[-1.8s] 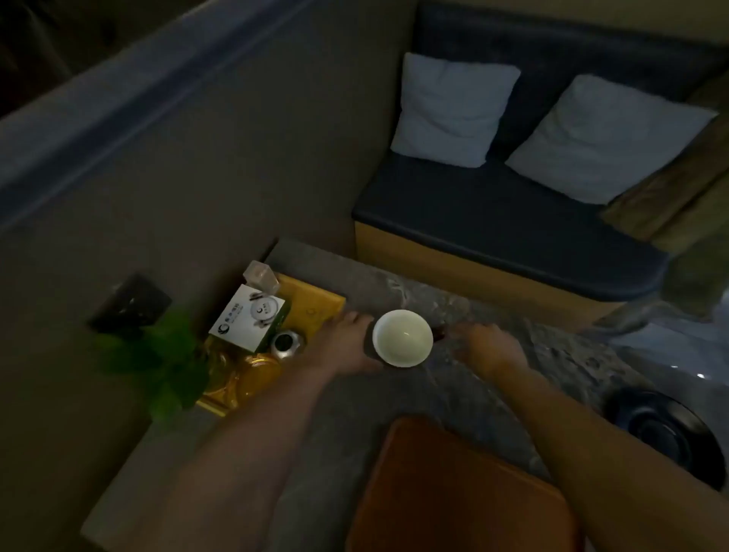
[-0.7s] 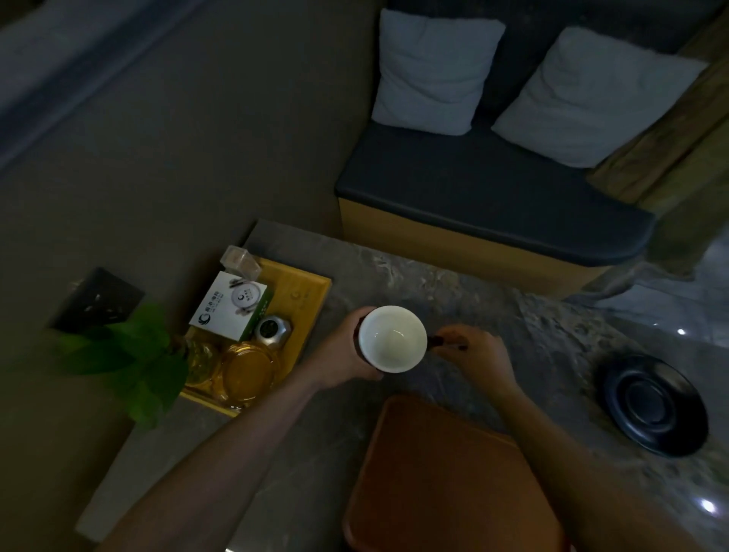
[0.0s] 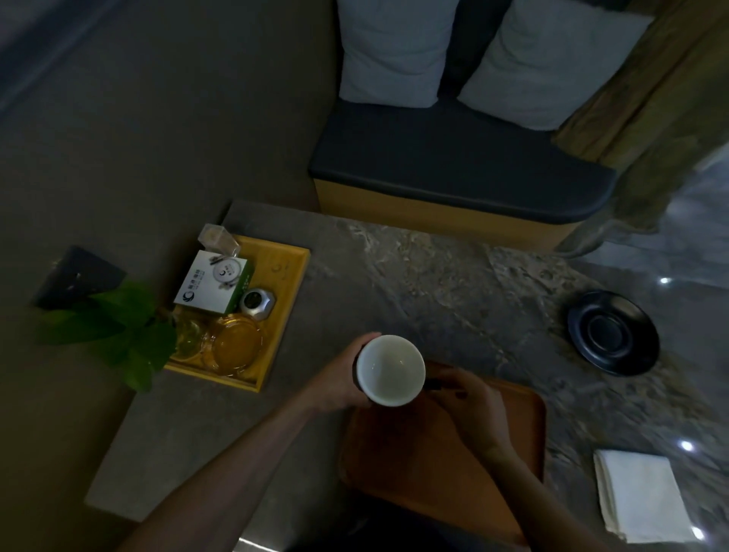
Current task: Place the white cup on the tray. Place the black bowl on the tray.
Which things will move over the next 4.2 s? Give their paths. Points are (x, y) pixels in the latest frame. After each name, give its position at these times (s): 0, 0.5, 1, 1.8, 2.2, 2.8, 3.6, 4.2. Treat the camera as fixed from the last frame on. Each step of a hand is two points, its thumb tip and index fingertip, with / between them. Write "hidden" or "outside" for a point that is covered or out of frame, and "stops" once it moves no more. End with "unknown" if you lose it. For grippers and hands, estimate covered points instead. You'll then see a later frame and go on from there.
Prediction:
left hand: (383, 401)/(379, 336) (380, 402)/(378, 338) (386, 406)/(379, 342) (370, 421)/(359, 393) (491, 523)/(480, 482) (585, 476)/(567, 453) (548, 353)/(544, 309) (577, 359)/(566, 292)
right hand: (432, 396)/(430, 379) (430, 403)/(430, 387) (423, 416)/(424, 399) (449, 440)/(450, 438) (625, 537)/(609, 517) outside (672, 399)/(682, 350) (623, 376)/(660, 327)

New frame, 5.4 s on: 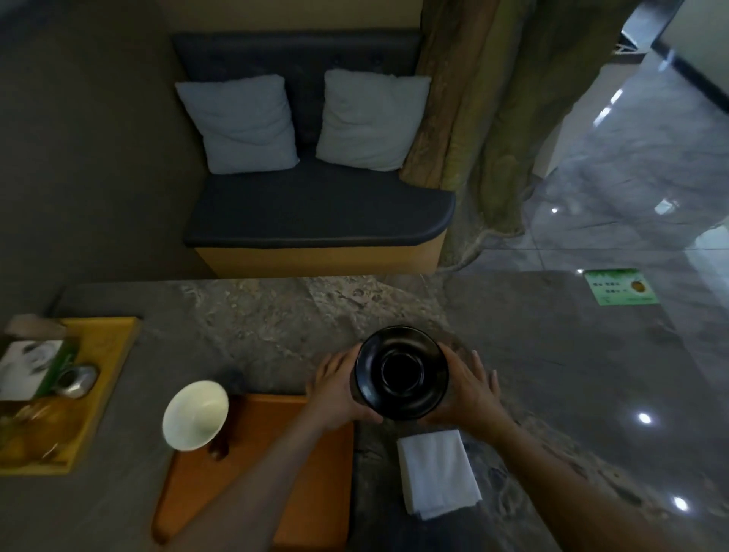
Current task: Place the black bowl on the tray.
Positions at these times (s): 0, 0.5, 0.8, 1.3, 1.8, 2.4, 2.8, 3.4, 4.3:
shallow black bowl: (400, 372) (395, 470) (373, 519) (309, 521) (293, 487) (300, 469) (300, 467) (300, 464) (303, 460)
left hand: (380, 419)/(359, 341) (377, 548)/(347, 434) outside/(323, 478) outside/(259, 479) (275, 548)/(257, 447) (284, 526)/(255, 435) (282, 526)/(251, 443) (279, 511)/(253, 441) outside/(337, 537)
right hand: (413, 421)/(439, 340) (417, 542)/(434, 417) outside/(411, 449) outside/(351, 456) (303, 551)/(346, 439) (312, 520)/(341, 428) (309, 520)/(349, 438) (301, 515)/(350, 444) (403, 523)/(405, 508)

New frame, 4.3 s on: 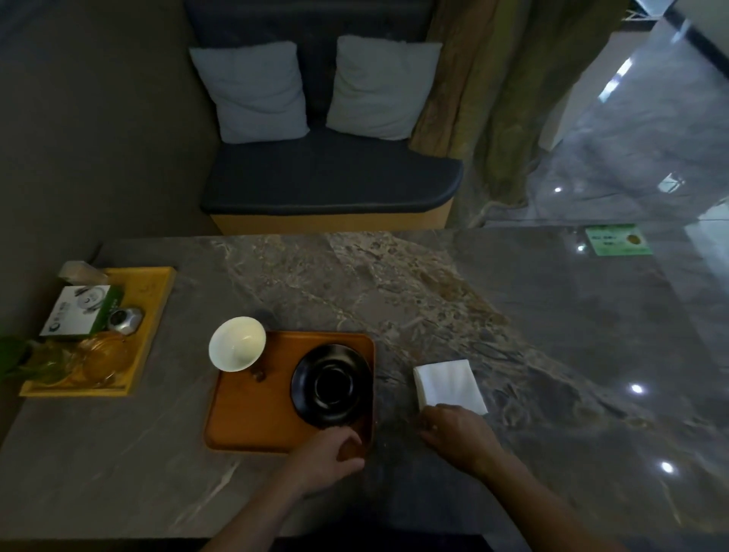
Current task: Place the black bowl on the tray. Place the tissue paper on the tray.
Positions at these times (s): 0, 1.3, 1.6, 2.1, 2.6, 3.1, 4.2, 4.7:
folded white tissue paper: (449, 389) (447, 396) (454, 402) (438, 417) (335, 429) (240, 427) (236, 415) (230, 416)
left hand: (368, 457)/(364, 440) (427, 383)/(423, 362) (428, 392)/(428, 378) (413, 413)/(403, 398) (299, 409)/(292, 399) (215, 417)/(209, 397) (228, 423)/(215, 383) (212, 446)/(207, 398)
right hand: (421, 425)/(422, 417) (474, 396)/(456, 351) (474, 393)/(476, 377) (468, 415)/(468, 401) (355, 417)/(358, 403) (261, 424)/(270, 401) (243, 433)/(269, 388) (241, 453)/(259, 412)

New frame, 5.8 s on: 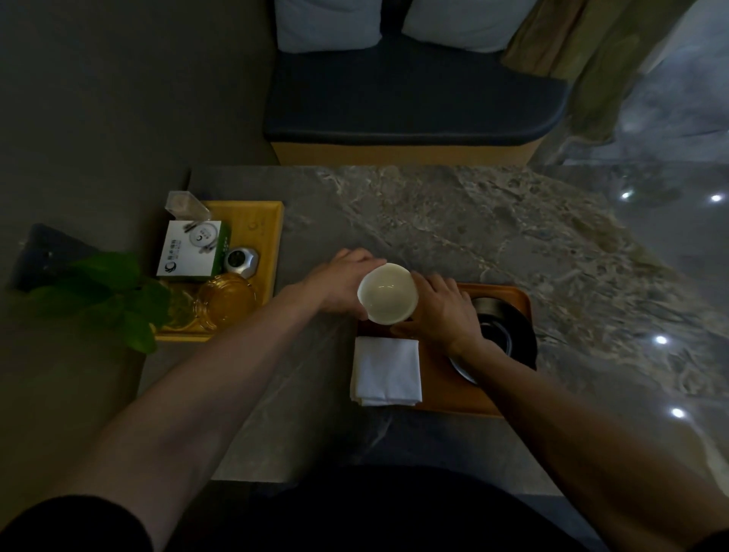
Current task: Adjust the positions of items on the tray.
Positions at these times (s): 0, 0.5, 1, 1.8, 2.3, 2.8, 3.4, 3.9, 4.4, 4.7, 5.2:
left hand: (370, 317)/(383, 257) (379, 328)/(372, 268) (376, 337)/(372, 266) (384, 337)/(372, 272) (387, 333)/(377, 268) (388, 333)/(377, 268) (385, 331)/(375, 267) (391, 331)/(382, 266) (391, 331)/(382, 266) (391, 332)/(379, 264) (411, 354)/(371, 313)
right hand: (390, 329)/(410, 274) (399, 325)/(403, 263) (421, 319)/(422, 296) (440, 302)/(423, 293) (440, 303)/(425, 295) (441, 303)/(429, 295) (440, 304)/(429, 298) (444, 301)/(432, 293) (443, 301)/(433, 296) (443, 301)/(431, 291) (469, 350)/(479, 314)

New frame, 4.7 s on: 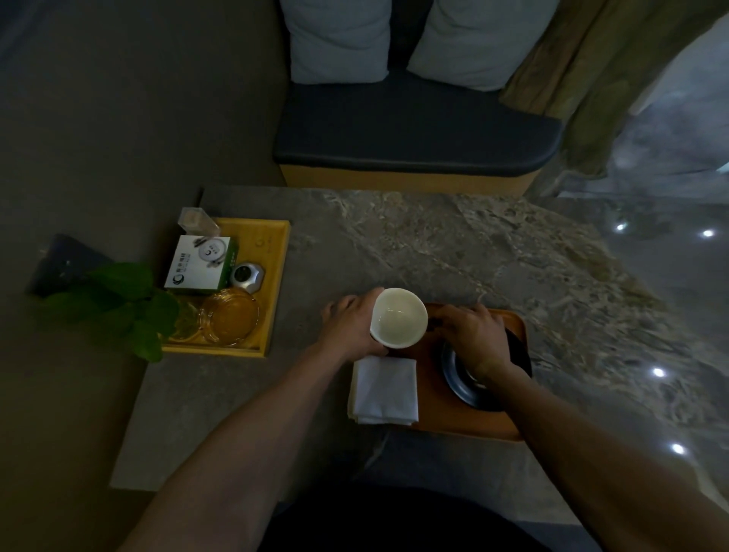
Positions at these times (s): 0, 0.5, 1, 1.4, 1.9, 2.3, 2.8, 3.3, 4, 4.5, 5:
left hand: (389, 351)/(380, 284) (408, 372)/(371, 331) (462, 409)/(441, 356) (459, 408)/(442, 335) (472, 404)/(439, 336) (469, 404)/(438, 335) (466, 408)/(439, 336) (465, 407)/(443, 339) (459, 409)/(438, 341) (458, 407)/(439, 340) (436, 408)/(429, 354)
right hand: (441, 321)/(429, 312) (464, 370)/(475, 336) (525, 407)/(529, 358) (523, 413)/(532, 340) (509, 405)/(526, 335) (505, 406)/(525, 340) (500, 411)/(521, 346) (504, 413)/(515, 349) (500, 413)/(510, 352) (499, 413)/(509, 351) (493, 412)/(505, 365)

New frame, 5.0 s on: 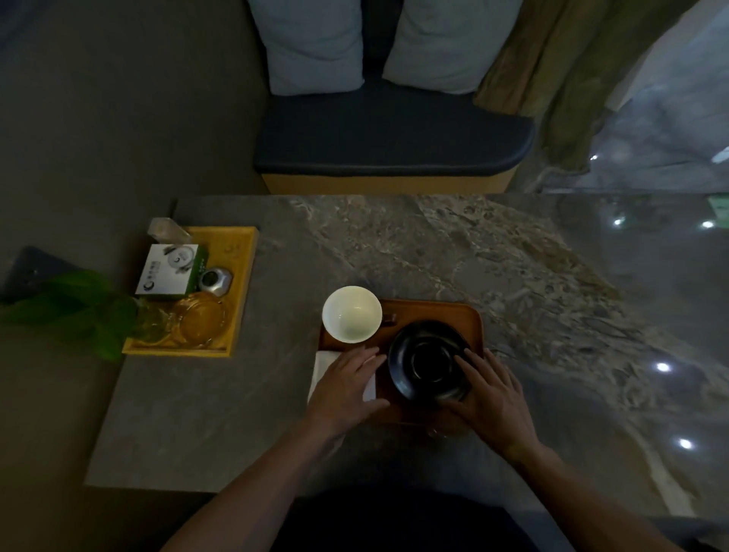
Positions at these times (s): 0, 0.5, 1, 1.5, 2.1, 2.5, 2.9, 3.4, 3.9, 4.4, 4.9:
left hand: (389, 399)/(383, 348) (320, 382)/(322, 355) (320, 410)/(328, 362) (320, 409)/(328, 365) (325, 404)/(333, 360) (327, 401)/(333, 364) (326, 404)/(331, 366) stops
right hand: (444, 401)/(458, 356) (370, 398)/(375, 359) (351, 410)/(355, 350) (359, 405)/(357, 349) (360, 405)/(364, 350) (360, 405)/(361, 351) (360, 410)/(360, 356) (358, 407)/(359, 356) (362, 408)/(366, 357) stops

